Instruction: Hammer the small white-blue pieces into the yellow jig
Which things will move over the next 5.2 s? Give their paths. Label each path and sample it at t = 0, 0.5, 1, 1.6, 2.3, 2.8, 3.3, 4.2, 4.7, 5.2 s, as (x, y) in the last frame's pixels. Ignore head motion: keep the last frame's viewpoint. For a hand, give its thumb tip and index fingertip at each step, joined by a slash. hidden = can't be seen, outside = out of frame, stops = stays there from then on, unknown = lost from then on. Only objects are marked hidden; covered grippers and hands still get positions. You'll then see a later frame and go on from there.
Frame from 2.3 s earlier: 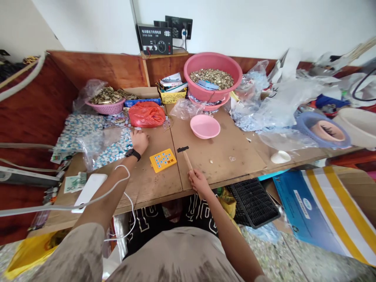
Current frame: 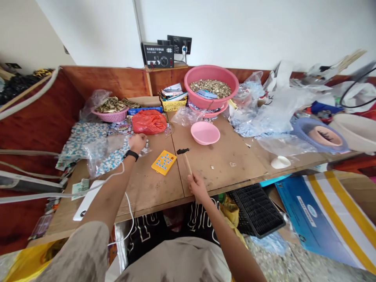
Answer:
small wooden-handled hammer: (187, 162) (187, 163) (189, 165) (189, 166) (189, 166) (189, 168) (192, 167) (198, 166) (199, 166) (196, 170)
yellow jig filled with white-blue pieces: (164, 162) (164, 162) (167, 160) (167, 161) (171, 167) (169, 170) (168, 165) (162, 175) (161, 172) (163, 171)
left hand: (147, 138)/(146, 140) (157, 145)/(159, 145) (173, 157)/(174, 159) (173, 159)/(174, 160) (175, 160)/(175, 159) (177, 162)/(175, 157) (171, 166)/(172, 164) (168, 177)/(168, 179) (167, 177)/(168, 179) (168, 174)/(168, 174)

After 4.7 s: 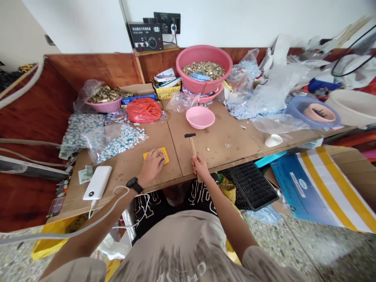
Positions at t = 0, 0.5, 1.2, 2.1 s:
small wooden-handled hammer: (193, 146) (190, 150) (181, 157) (188, 152)
yellow jig filled with white-blue pieces: (159, 156) (160, 155) (159, 157) (160, 175)
left hand: (164, 160)/(166, 162) (165, 158)/(165, 158) (161, 166)/(151, 153) (163, 186)/(146, 169)
right hand: (192, 155)/(193, 160) (190, 161)/(194, 165) (187, 169)/(187, 169) (164, 165)/(161, 163)

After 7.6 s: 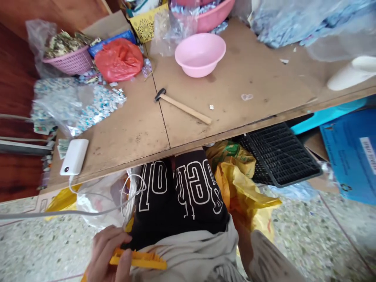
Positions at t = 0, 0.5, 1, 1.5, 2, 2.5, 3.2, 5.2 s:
yellow perforated plate: (136, 259) (132, 251) (125, 251) outside hidden hidden (45, 192) (143, 134)
yellow perforated plate: hidden hidden hidden (76, 102) (158, 138) (136, 140) (157, 137) (224, 96)
left hand: (129, 245)/(128, 243) (117, 235)/(125, 219) (127, 267)/(131, 183) unknown

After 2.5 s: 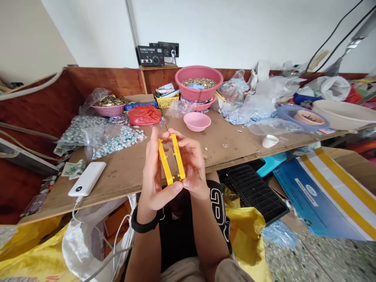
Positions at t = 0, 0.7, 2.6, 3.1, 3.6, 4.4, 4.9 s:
yellow perforated plate: (164, 162) (159, 164) (166, 159) (165, 161) (169, 163) (152, 151) (160, 161)
yellow perforated plate: (177, 156) (179, 160) (214, 143) stops
yellow solid backing plate: hidden hidden hidden hidden (239, 198) (168, 147) (164, 156)
left hand: (185, 185)/(156, 132) (174, 174)/(159, 137) (160, 149)/(166, 147) (160, 151)/(165, 147) (169, 159)/(175, 139) (166, 164)/(148, 132) (165, 148)/(168, 145)
right hand: (177, 187)/(179, 149) (182, 146)/(171, 138) unknown

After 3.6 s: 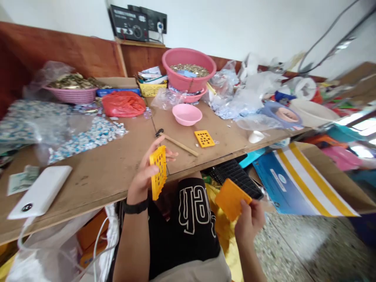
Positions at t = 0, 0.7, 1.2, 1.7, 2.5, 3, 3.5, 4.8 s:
yellow perforated plate: (158, 171) (135, 162) (146, 166) (146, 163) (145, 158) (148, 154) stops
yellow solid backing plate: (232, 199) (157, 154) (150, 159) (151, 156) (153, 153) stops
left hand: (158, 167)/(164, 139) (155, 181)/(127, 134) (151, 149)/(155, 145) unknown
right hand: (241, 201)/(242, 205) (153, 178)/(155, 135) (156, 148)/(159, 136) (135, 186)/(146, 135) (144, 178)/(143, 138) unknown

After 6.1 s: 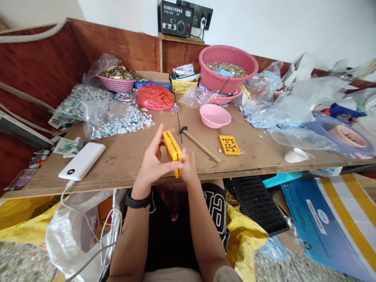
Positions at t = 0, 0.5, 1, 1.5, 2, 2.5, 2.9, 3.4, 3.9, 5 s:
small wooden-handled hammer: (200, 146) (200, 146) (199, 145) (200, 146) (187, 154) (194, 161) (205, 159) (196, 166) (190, 169) (183, 169)
yellow perforated plate: (170, 150) (162, 149) (169, 155) (170, 160) (172, 158) (172, 157) (170, 155) (171, 156) (170, 158) (170, 153)
yellow solid backing plate: (176, 149) (163, 151) (169, 158) (170, 162) (173, 161) (173, 159) (171, 157) (171, 158) (170, 160) (170, 156)
left hand: (181, 168)/(165, 125) (153, 136)/(151, 138) (156, 141)/(155, 155) (173, 162)/(165, 147) (179, 170)/(168, 146) (177, 162)/(166, 144) (170, 155)/(160, 148) (169, 152)/(157, 150) (167, 152)/(157, 155) (161, 153)/(164, 149)
right hand: (181, 149)/(166, 154) (174, 147)/(169, 153) (188, 137)/(188, 139) (201, 153)/(202, 155) (193, 163)/(194, 167) (200, 171)/(201, 177) (204, 172)/(204, 177) (202, 176)/(202, 181) (193, 181)/(195, 187) (187, 180)/(189, 186)

